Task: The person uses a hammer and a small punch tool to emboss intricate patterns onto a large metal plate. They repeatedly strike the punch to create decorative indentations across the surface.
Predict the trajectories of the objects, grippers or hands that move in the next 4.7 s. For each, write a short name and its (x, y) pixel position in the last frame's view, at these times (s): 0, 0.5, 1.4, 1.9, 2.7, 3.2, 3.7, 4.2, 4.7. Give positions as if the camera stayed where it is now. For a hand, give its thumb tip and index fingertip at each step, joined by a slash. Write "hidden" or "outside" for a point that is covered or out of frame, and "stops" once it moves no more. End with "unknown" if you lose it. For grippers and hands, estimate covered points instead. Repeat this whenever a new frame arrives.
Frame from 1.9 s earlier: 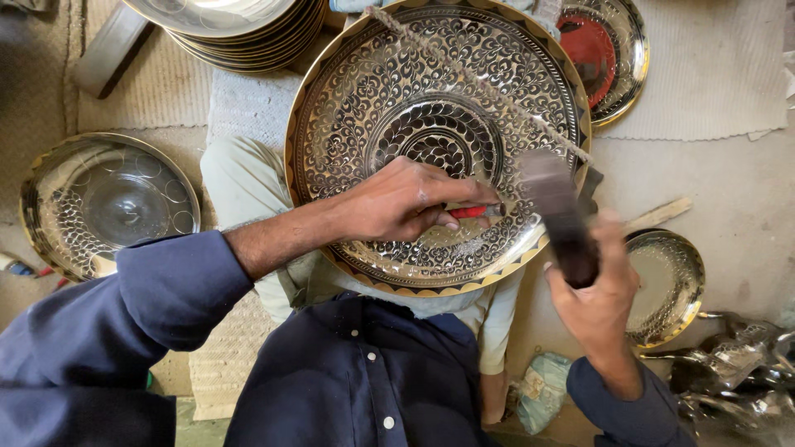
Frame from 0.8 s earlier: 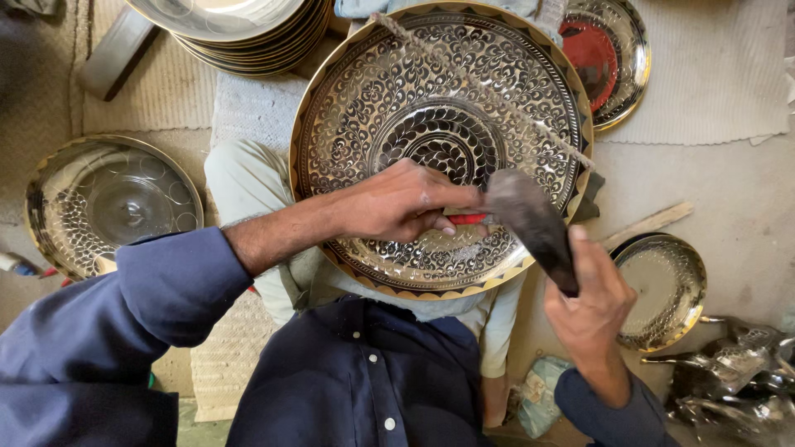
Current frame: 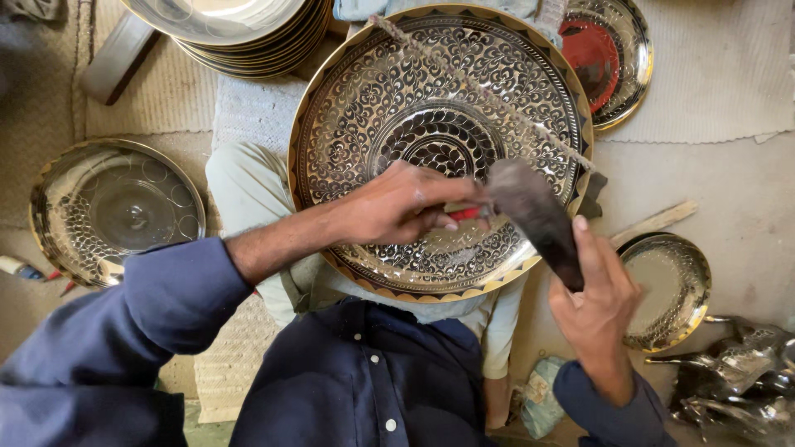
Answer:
dark wooden mallet stick: (542, 227) (554, 262) hidden hidden hidden (639, 229) (646, 90) (627, 46) (730, 93)
red-taped metal punch: (466, 215) (211, 268) (252, 277) (261, 296) (278, 308) (233, 224) (268, 172) (311, 107) (369, 21)
large engraved brass plate: (440, 153) (440, 153) (440, 153) (440, 153) (440, 153) (440, 153) (450, 160) (462, 145) (383, 163)
thin twisted rope: (484, 93) (484, 93) (484, 93) (484, 93) (484, 93) (484, 93) (496, 84) (508, 73) (521, 63)
left hand: (459, 219)/(499, 193) (203, 242)/(216, 258) (251, 245)/(253, 268) (263, 264)/(260, 290) (280, 279)/(279, 304) (258, 207)/(257, 220) (370, 34)/(349, 35) (394, 33)/(370, 33) (408, 33)/(381, 32)
right hand: (563, 273)/(585, 229) (523, 260)/(568, 251) (497, 278)/(526, 271) (505, 277)/(531, 270) (522, 267)/(547, 262) (575, 237)/(599, 223) (594, 151)/(591, 124) (587, 119)/(592, 103) (638, 117)/(681, 93)

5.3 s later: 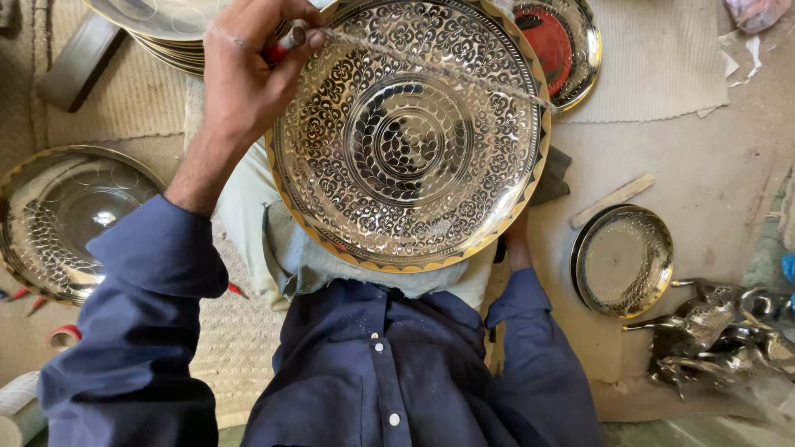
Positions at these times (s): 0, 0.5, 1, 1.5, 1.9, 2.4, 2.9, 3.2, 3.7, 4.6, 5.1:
dark wooden mallet stick: (631, 87) (601, 89) (578, 218) (640, 140) (631, 82) (466, 133) (482, 140) (485, 123) (485, 144) (480, 122) (490, 144)
red-taped metal punch: (281, 46) (278, 65) (397, 178) (399, 152) (385, 173) (390, 181) (396, 174) (400, 170) (406, 181) (409, 172) (413, 182)
thin twisted rope: (435, 67) (437, 82) (385, 100) stops
left hand: (314, 38)/(305, 27) (298, 51)/(299, 26) (402, 187)/(407, 156) (425, 169)/(385, 133) (412, 179)/(373, 160) (411, 184)/(377, 168) (412, 182)/(387, 172) (413, 180)/(385, 162) (415, 182)/(391, 162) (420, 182)/(402, 158) (420, 180)/(406, 153)
right hand: (512, 170)/(527, 163) (543, 130)/(575, 111) (487, 238)/(505, 221) (549, 221)/(586, 172) (567, 193)/(608, 127) (557, 161)/(504, 93) (589, 142)/(474, 119) (591, 143)/(483, 109) (590, 150)/(481, 101) (589, 149)/(481, 96) (583, 157)/(486, 91)

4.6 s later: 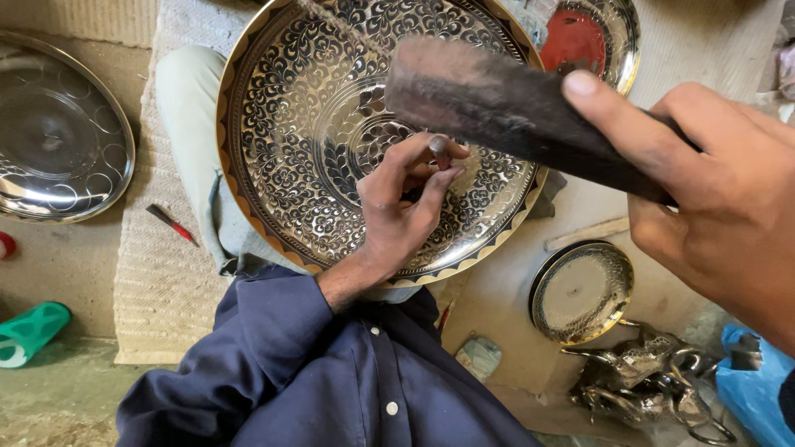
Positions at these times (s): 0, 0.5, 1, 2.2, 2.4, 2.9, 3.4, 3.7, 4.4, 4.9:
dark wooden mallet stick: (547, 122) (550, 148) (555, 115) (556, 120) (556, 130) (582, 164) (562, 126) (583, 169) (561, 148) (565, 174)
red-taped metal punch: (441, 154) (444, 166) (450, 155) (452, 159) (453, 159) (453, 171) (456, 167) (452, 176) stops
left hand: (449, 167)/(438, 137) (451, 165)/(446, 133) (453, 170)/(448, 138) (454, 172)/(454, 143) (457, 174)/(459, 139) (456, 177)/(458, 150) (456, 184)/(457, 157) (457, 187)/(456, 161) (454, 191)/(464, 162) (451, 194)/(461, 158)
right hand: (651, 179)/(563, 93) (641, 185)/(573, 89) (633, 186)/(584, 82) (639, 185)/(594, 86) (629, 179)/(588, 74) (628, 195)/(584, 98) (616, 186)/(585, 99) (620, 194)/(588, 108) (622, 198)/(575, 125) (612, 199)/(594, 124)

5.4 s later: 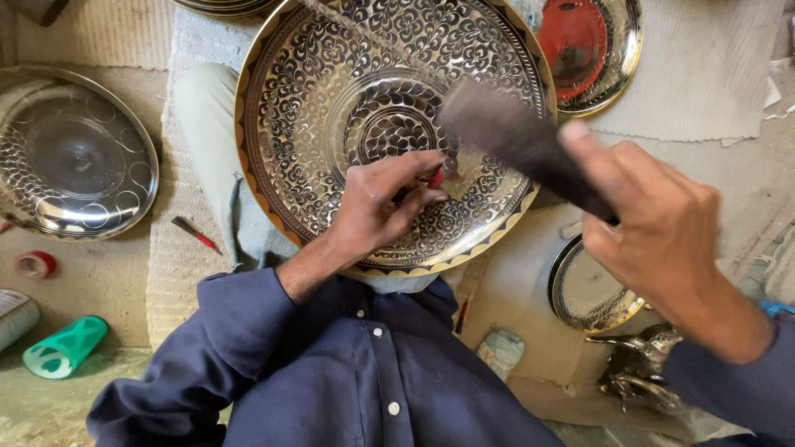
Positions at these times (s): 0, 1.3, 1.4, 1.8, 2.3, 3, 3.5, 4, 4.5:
dark wooden mallet stick: (540, 151) (548, 178) (563, 201) (563, 204) (563, 182) (550, 186) (541, 199) (554, 197) (530, 206)
red-taped metal punch: (439, 178) (442, 183) (436, 187) (437, 189) (442, 187) (440, 190) stops
left hand: (439, 193)/(445, 157) (435, 199)/(447, 166) (436, 201)/(449, 169) (435, 203)/(446, 174) (435, 203)/(449, 166) (430, 203)/(455, 169) (426, 203)/(453, 172) stops
right hand: (600, 189)/(555, 131) (578, 222)/(582, 150) (588, 224)/(573, 154) (586, 225)/(581, 161) (576, 229)/(599, 156) (583, 231)/(564, 167) (576, 239)/(581, 170) (578, 240)/(567, 174) (562, 245)/(572, 180)

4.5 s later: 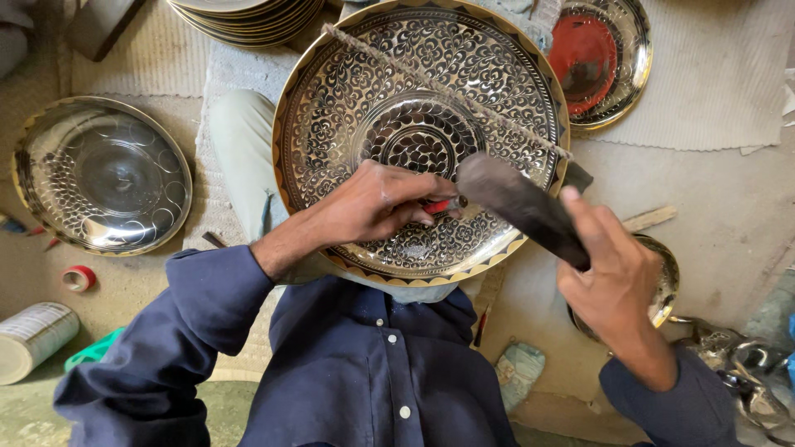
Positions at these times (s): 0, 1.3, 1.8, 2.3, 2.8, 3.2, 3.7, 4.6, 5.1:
dark wooden mallet stick: (532, 214) (534, 231) (530, 239) (547, 243) (520, 250) (515, 258) (538, 264) (504, 273) (533, 283)
red-taped metal punch: (440, 206) (438, 213) (442, 215) (443, 217) (443, 217) (443, 220) (441, 223) (441, 229) (441, 231)
left hand: (426, 217)/(452, 188) (420, 221)/(457, 198) (424, 224)/(459, 201) (422, 225)/(463, 209) (421, 221)/(467, 210) (419, 224)/(469, 212) (424, 231)/(468, 217) (420, 237)/(466, 225) (417, 237)/(470, 229)
right hand: (566, 251)/(571, 186) (554, 273)/(556, 216) (546, 276)/(567, 219) (538, 281)/(558, 224) (531, 289)/(564, 238) (522, 296)/(558, 247) (520, 302)/(551, 252) (516, 309)/(556, 268) (506, 316)/(545, 272)

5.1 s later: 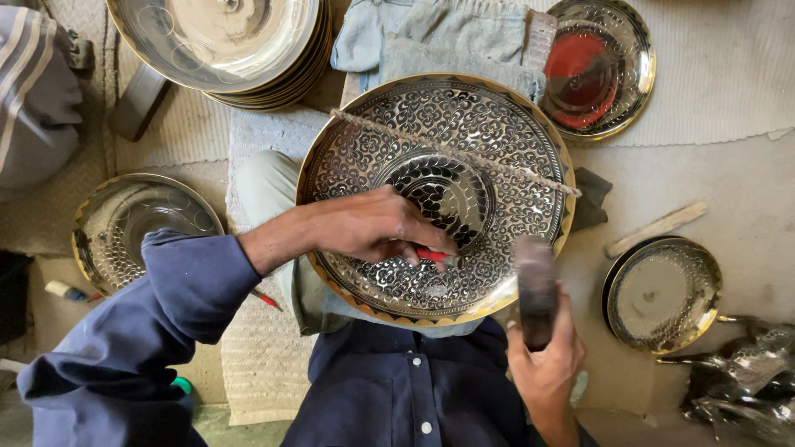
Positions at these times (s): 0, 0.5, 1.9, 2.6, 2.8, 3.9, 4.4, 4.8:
dark wooden mallet stick: (537, 296) (502, 292) (496, 291) (532, 298) (517, 300) (490, 289) (498, 290) (507, 294)
left hand: (413, 264)/(460, 251) (410, 260)/(458, 254) (410, 263)/(452, 252) (403, 258)/(449, 250) (404, 260)/(450, 250) (398, 245)/(447, 245) stops

